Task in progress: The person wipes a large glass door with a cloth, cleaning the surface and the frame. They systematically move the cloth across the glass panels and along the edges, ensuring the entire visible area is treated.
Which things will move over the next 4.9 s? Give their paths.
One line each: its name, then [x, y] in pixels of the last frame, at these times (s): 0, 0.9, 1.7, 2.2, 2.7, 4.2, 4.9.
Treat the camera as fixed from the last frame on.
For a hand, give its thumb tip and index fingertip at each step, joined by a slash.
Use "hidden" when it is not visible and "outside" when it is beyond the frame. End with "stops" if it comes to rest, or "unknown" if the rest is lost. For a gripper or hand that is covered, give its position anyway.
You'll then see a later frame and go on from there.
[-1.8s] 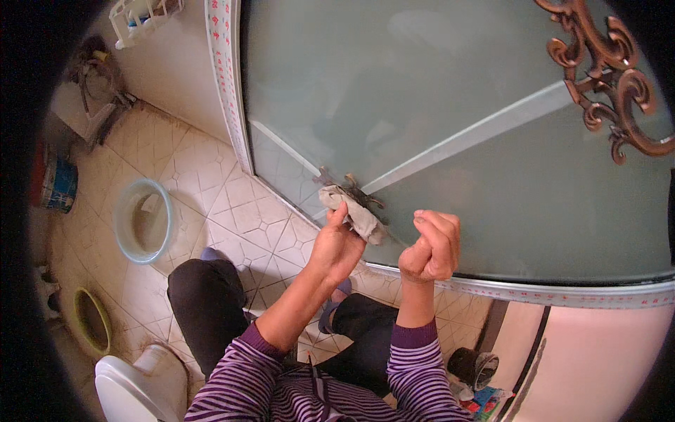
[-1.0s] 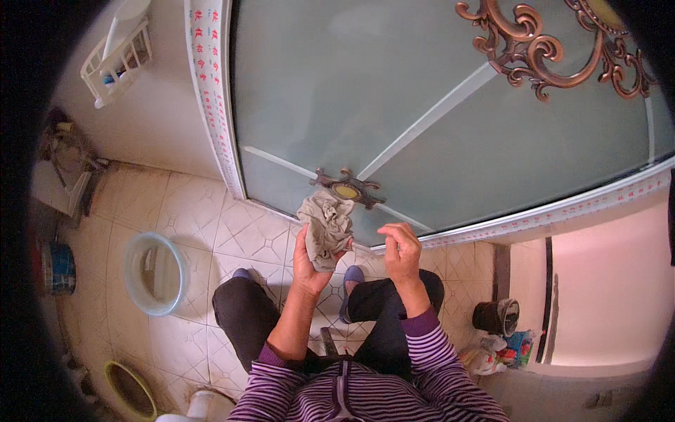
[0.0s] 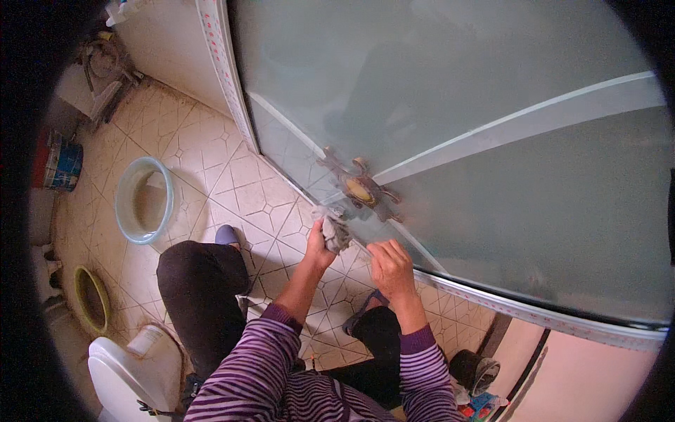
grey cleaning cloth: [334, 229] [365, 219] [369, 230] [377, 236] [355, 234] [370, 248] [355, 231]
left hand: [322, 217]/[338, 214] [347, 199]/[368, 196] [361, 214]/[375, 210] [362, 216]/[379, 211] [354, 216]/[364, 213] [367, 231]/[375, 232] [348, 213]/[359, 208]
right hand: [375, 254]/[373, 248] [426, 272]/[424, 263] [442, 279]/[440, 270] [453, 285]/[449, 277] [457, 290]/[453, 280] [466, 300]/[462, 290] [464, 299]/[461, 289]

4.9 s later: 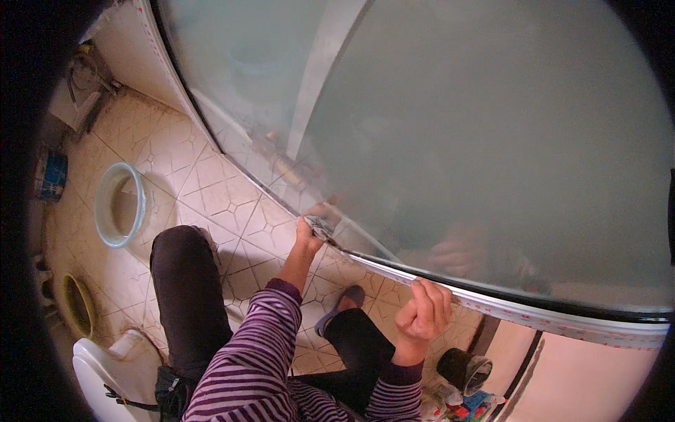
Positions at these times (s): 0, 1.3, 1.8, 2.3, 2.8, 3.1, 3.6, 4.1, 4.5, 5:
grey cleaning cloth: [321, 228] [303, 265] [327, 266] [327, 286] [272, 330] [269, 391] [203, 403] outside outside [293, 417]
left hand: [313, 209]/[324, 204] [267, 254]/[309, 244] [294, 252]/[312, 242] [298, 259]/[314, 252] [242, 251]/[253, 282] [137, 335]/[164, 311] unknown
right hand: [422, 293]/[417, 282] [348, 255]/[339, 269] [371, 252]/[356, 256] [383, 267]/[353, 256] [339, 350]/[347, 335] [423, 403]/[406, 376] outside/[273, 344] outside/[323, 376] [471, 413]/[436, 370] [545, 378]/[566, 313]

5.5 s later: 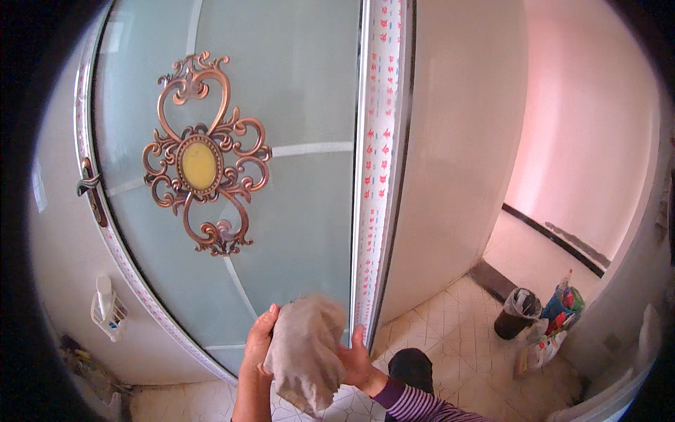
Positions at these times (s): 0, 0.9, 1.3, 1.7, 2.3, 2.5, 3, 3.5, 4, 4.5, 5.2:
grey cleaning cloth: [307, 350] [381, 110] outside outside [378, 198] [389, 128] [369, 283] [377, 215] [370, 309] [364, 310] [365, 288]
left hand: [271, 306]/[291, 311] [290, 267]/[298, 272] [306, 255]/[315, 259] [321, 265]/[329, 269] [319, 291]/[326, 296] [321, 301]/[327, 306] [330, 313]/[335, 312] [384, 257]/[384, 225] [375, 337]/[373, 316] [367, 340]/[364, 319] [374, 323]/[367, 299]
right hand: [355, 327]/[310, 338] [347, 130]/[376, 96] outside outside [352, 211]/[373, 177] [352, 151]/[380, 112] [342, 296]/[362, 266] [350, 260]/[359, 236] [351, 328]/[353, 313] unknown

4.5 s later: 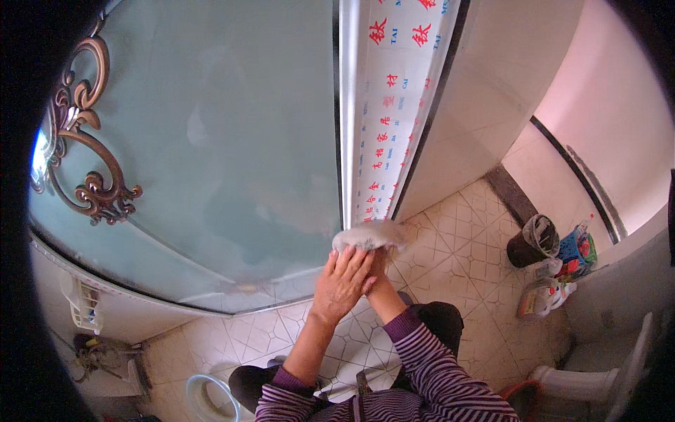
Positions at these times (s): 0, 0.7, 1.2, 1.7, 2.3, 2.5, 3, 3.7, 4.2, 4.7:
grey cleaning cloth: [369, 238] [373, 214] [391, 237] [377, 192] [363, 249] [355, 261] [352, 271] [352, 285] [354, 289] [363, 281]
left hand: [373, 281]/[369, 253] [385, 268]/[375, 231] [392, 260]/[391, 229] [395, 252]/[396, 208] [372, 283]/[375, 260] [360, 293]/[365, 271] [349, 297]/[354, 281] [355, 314]/[366, 295] [338, 311]/[335, 298] [332, 321]/[333, 312]

